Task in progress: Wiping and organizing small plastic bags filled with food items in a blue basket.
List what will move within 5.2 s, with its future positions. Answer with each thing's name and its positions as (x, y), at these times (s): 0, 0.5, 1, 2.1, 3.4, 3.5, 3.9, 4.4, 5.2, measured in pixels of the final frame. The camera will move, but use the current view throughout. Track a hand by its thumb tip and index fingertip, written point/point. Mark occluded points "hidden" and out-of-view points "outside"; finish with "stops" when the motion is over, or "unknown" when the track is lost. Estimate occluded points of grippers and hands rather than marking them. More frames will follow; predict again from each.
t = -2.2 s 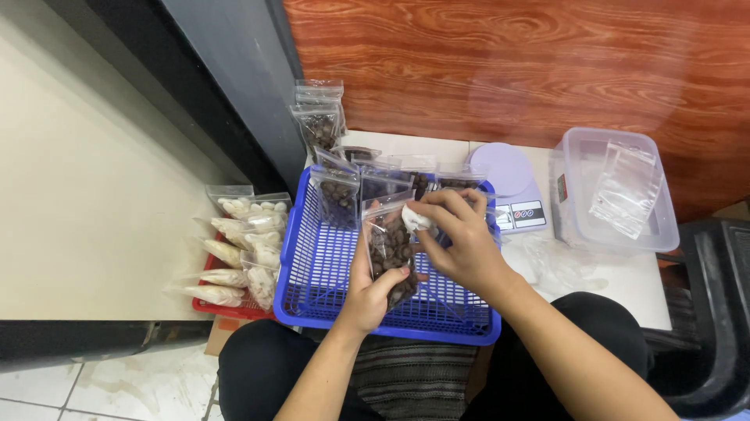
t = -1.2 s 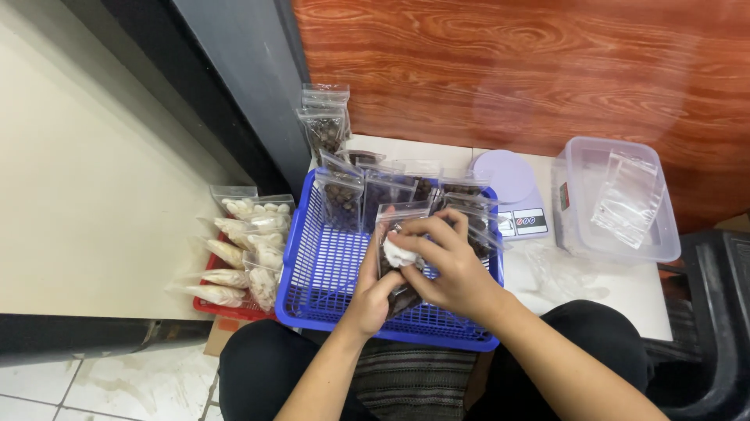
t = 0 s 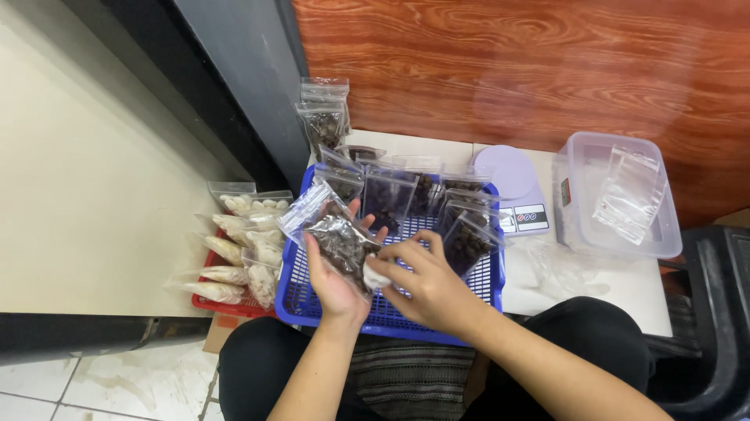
clear zip bag of brown pieces: (335, 237) (328, 240) (343, 236) (369, 244) (404, 264) (403, 259) (410, 265) (414, 269) (403, 265)
crumpled white tissue: (375, 276) (367, 292) (369, 287) (387, 258) (400, 241) (403, 233) (408, 233) (410, 227) (405, 236)
left hand: (305, 235)/(331, 205) (291, 245)/(322, 214) (310, 243)/(338, 212) (343, 243)/(375, 214) (402, 252)/(398, 210) (406, 254)/(399, 210) (409, 256)/(404, 215) (411, 248)/(415, 214) (391, 249)/(402, 211)
right hand: (382, 280)/(370, 267) (373, 292)/(364, 279) (374, 288)/(364, 274) (390, 265)/(382, 254) (403, 243)/(397, 228) (405, 239)/(400, 224) (408, 239)/(401, 226) (415, 233)/(403, 216) (412, 238)/(401, 220)

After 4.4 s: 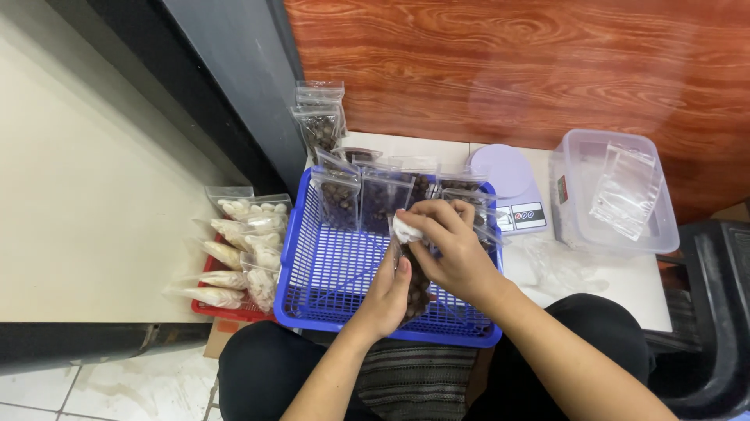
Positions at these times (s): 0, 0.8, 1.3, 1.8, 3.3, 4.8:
clear zip bag of brown pieces: (411, 271) (400, 268) (395, 264) (348, 242) (319, 249) (338, 247)
crumpled white tissue: (405, 229) (401, 238) (398, 239) (369, 284) (365, 289) (384, 258)
left hand: (407, 251)/(411, 216) (387, 251)/(397, 213) (377, 248)/(390, 211) (327, 240)/(348, 212) (268, 258)/(296, 221) (294, 252)/(323, 216)
right hand: (411, 235)/(398, 218) (408, 240)/(397, 223) (405, 245)/(393, 227) (377, 283)/(364, 272) (371, 290)/(358, 279) (387, 267)/(377, 254)

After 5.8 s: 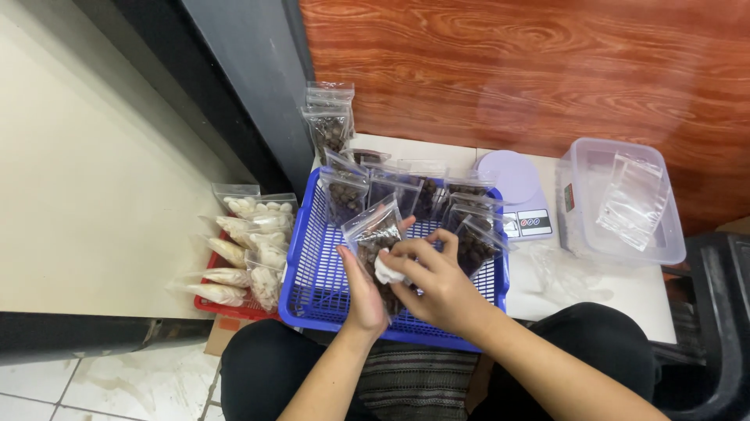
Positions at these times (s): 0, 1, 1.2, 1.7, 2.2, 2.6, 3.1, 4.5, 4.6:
clear zip bag of brown pieces: (377, 249) (404, 262) (408, 265) (408, 265) (408, 272) (398, 265) (397, 254) (410, 257) (409, 259)
crumpled white tissue: (388, 269) (408, 242) (413, 236) (410, 244) (408, 244) (446, 204) (420, 232) (422, 235) (408, 247)
left hand: (332, 248)/(381, 208) (381, 244)/(401, 210) (386, 243)/(413, 214) (380, 244)/(419, 226) (382, 238)/(423, 225) (372, 245)/(418, 224) (382, 235)/(376, 211) (428, 273)/(419, 229) (431, 274)/(422, 232)
right hand: (392, 271)/(384, 258) (408, 247)/(401, 231) (415, 239)/(407, 222) (410, 247)/(403, 237) (409, 247)/(400, 238) (443, 211)/(440, 192) (411, 238)/(408, 221) (421, 240)/(414, 223) (411, 252)/(402, 237)

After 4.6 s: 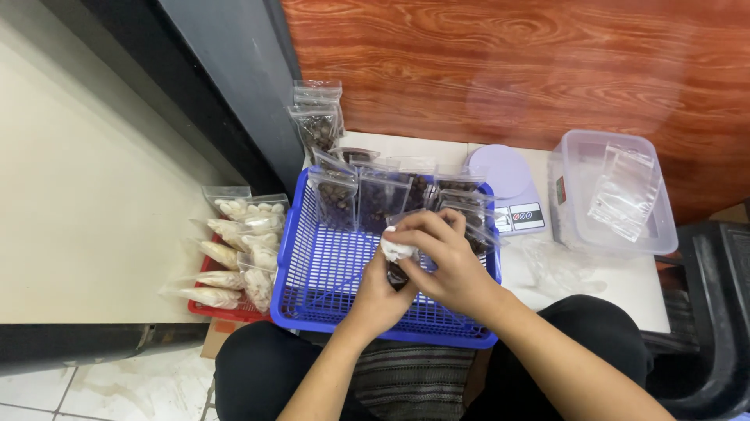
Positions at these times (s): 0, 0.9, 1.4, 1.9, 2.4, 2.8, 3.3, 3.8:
clear zip bag of brown pieces: (398, 260) (390, 272) (387, 286) (408, 278) (417, 211) (410, 206) (348, 202) (345, 208)
crumpled white tissue: (396, 248) (412, 237) (409, 282) (421, 267) (423, 246) (420, 245) (419, 226) (381, 252)
left hand: (422, 274)/(411, 233) (372, 240)/(392, 213) (358, 252)/(397, 235) (384, 237)/(428, 220) (400, 179)/(423, 171) (412, 185)/(435, 190) (338, 180)/(378, 171) (301, 200)/(373, 181)
right hand: (399, 253)/(390, 238) (415, 248)/(403, 229) (411, 292)/(399, 277) (419, 277)/(405, 260) (428, 251)/(409, 243) (431, 254)/(409, 249) (416, 239)/(405, 227) (385, 259)/(375, 248)

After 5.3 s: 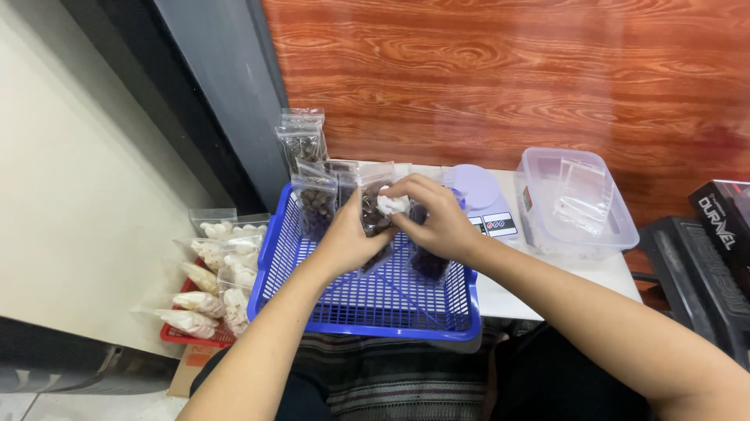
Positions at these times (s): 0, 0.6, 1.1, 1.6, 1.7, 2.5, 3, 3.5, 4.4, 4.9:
clear zip bag of brown pieces: (375, 214) (388, 225) (389, 228) (379, 228) (375, 228) (381, 229) (389, 229) stops
crumpled white tissue: (393, 203) (413, 182) (405, 176) (394, 186) (385, 197) hidden hidden hidden hidden hidden
clear zip bag of brown pieces: (301, 147) (301, 147) (301, 147) (301, 147) (301, 147) (301, 147) (301, 147) (301, 147) (301, 147) (309, 131)
left hand: (399, 232)/(388, 188) (407, 238)/(405, 197) (407, 244)/(402, 207) (399, 235)/(391, 197) (400, 233)/(389, 193) (394, 232)/(398, 208) (366, 232)/(364, 230) (370, 257)/(361, 250) (376, 277)/(375, 261) (382, 263)/(385, 238)
right hand: (391, 209)/(383, 193) (404, 193)/(406, 174) (398, 188)/(399, 170) (391, 195)/(388, 177) (383, 205)/(378, 187) (408, 209)/(406, 193) (412, 214)/(416, 209) (401, 206)/(399, 189) (325, 137)/(325, 125) (333, 110)/(336, 110)

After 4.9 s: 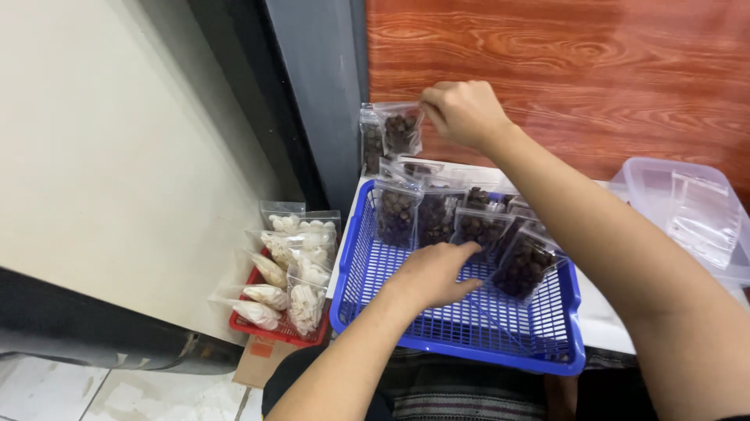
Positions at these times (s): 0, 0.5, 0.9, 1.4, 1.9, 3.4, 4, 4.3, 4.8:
crumpled white tissue: hidden (611, 205) (620, 231) (528, 215) (515, 211) (522, 222) (552, 195) (532, 211) (546, 193)
clear zip bag of brown pieces: (400, 129) (516, 232) (524, 255) (512, 235) (501, 237) (517, 240) (521, 223) (518, 230) (527, 230)
left hand: (475, 278)/(476, 250) (534, 258)/(491, 183) (531, 239)/(525, 215) (525, 246)/(512, 195) (512, 255)/(501, 182) (529, 263)/(528, 181) (528, 252)/(523, 175) (528, 255)/(527, 179) (534, 259)/(529, 181)
right hand: (426, 106)/(429, 106) (566, 184)/(555, 180) (630, 183)/(602, 185) (534, 228)/(518, 204) (503, 218)/(507, 200) (512, 225)/(522, 209) (533, 204)/(542, 189) (522, 216)/(530, 199) (531, 201)/(540, 184)

